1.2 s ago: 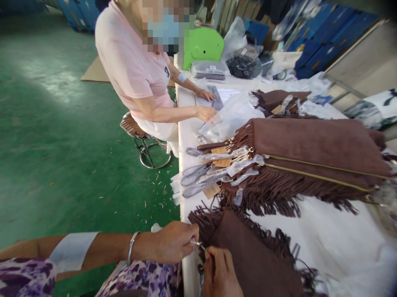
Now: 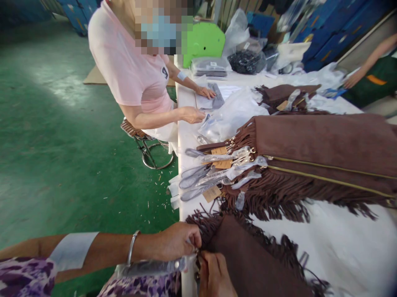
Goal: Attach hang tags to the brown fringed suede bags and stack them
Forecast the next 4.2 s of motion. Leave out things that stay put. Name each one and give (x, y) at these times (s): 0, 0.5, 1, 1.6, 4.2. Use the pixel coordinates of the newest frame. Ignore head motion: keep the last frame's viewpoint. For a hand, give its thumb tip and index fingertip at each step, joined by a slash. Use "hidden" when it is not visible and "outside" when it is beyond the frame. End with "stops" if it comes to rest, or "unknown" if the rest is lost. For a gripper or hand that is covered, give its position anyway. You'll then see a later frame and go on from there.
brown fringed suede bag: (254, 260) (255, 258) (257, 264) (257, 269) (259, 290)
hang tag with white string: (198, 252) (199, 251) (199, 244) (199, 243) (198, 256)
left hand: (190, 251)/(199, 249) (194, 251)/(201, 249) (195, 236)/(201, 237) (197, 239)/(203, 225) (202, 262)/(202, 255)
right hand: (205, 260)/(199, 255) (205, 260)/(199, 255) (211, 254)/(204, 247) (208, 252)/(203, 250) unknown

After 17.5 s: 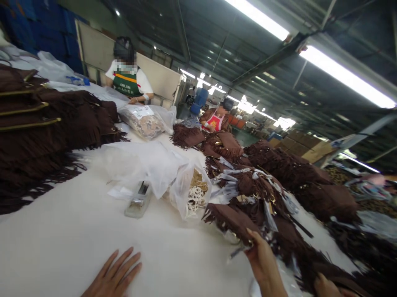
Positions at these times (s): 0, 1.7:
brown fringed suede bag: (232, 221) (106, 294)
left hand: (126, 290)/(144, 269) (91, 278)/(107, 282)
right hand: (247, 231)/(248, 231) outside

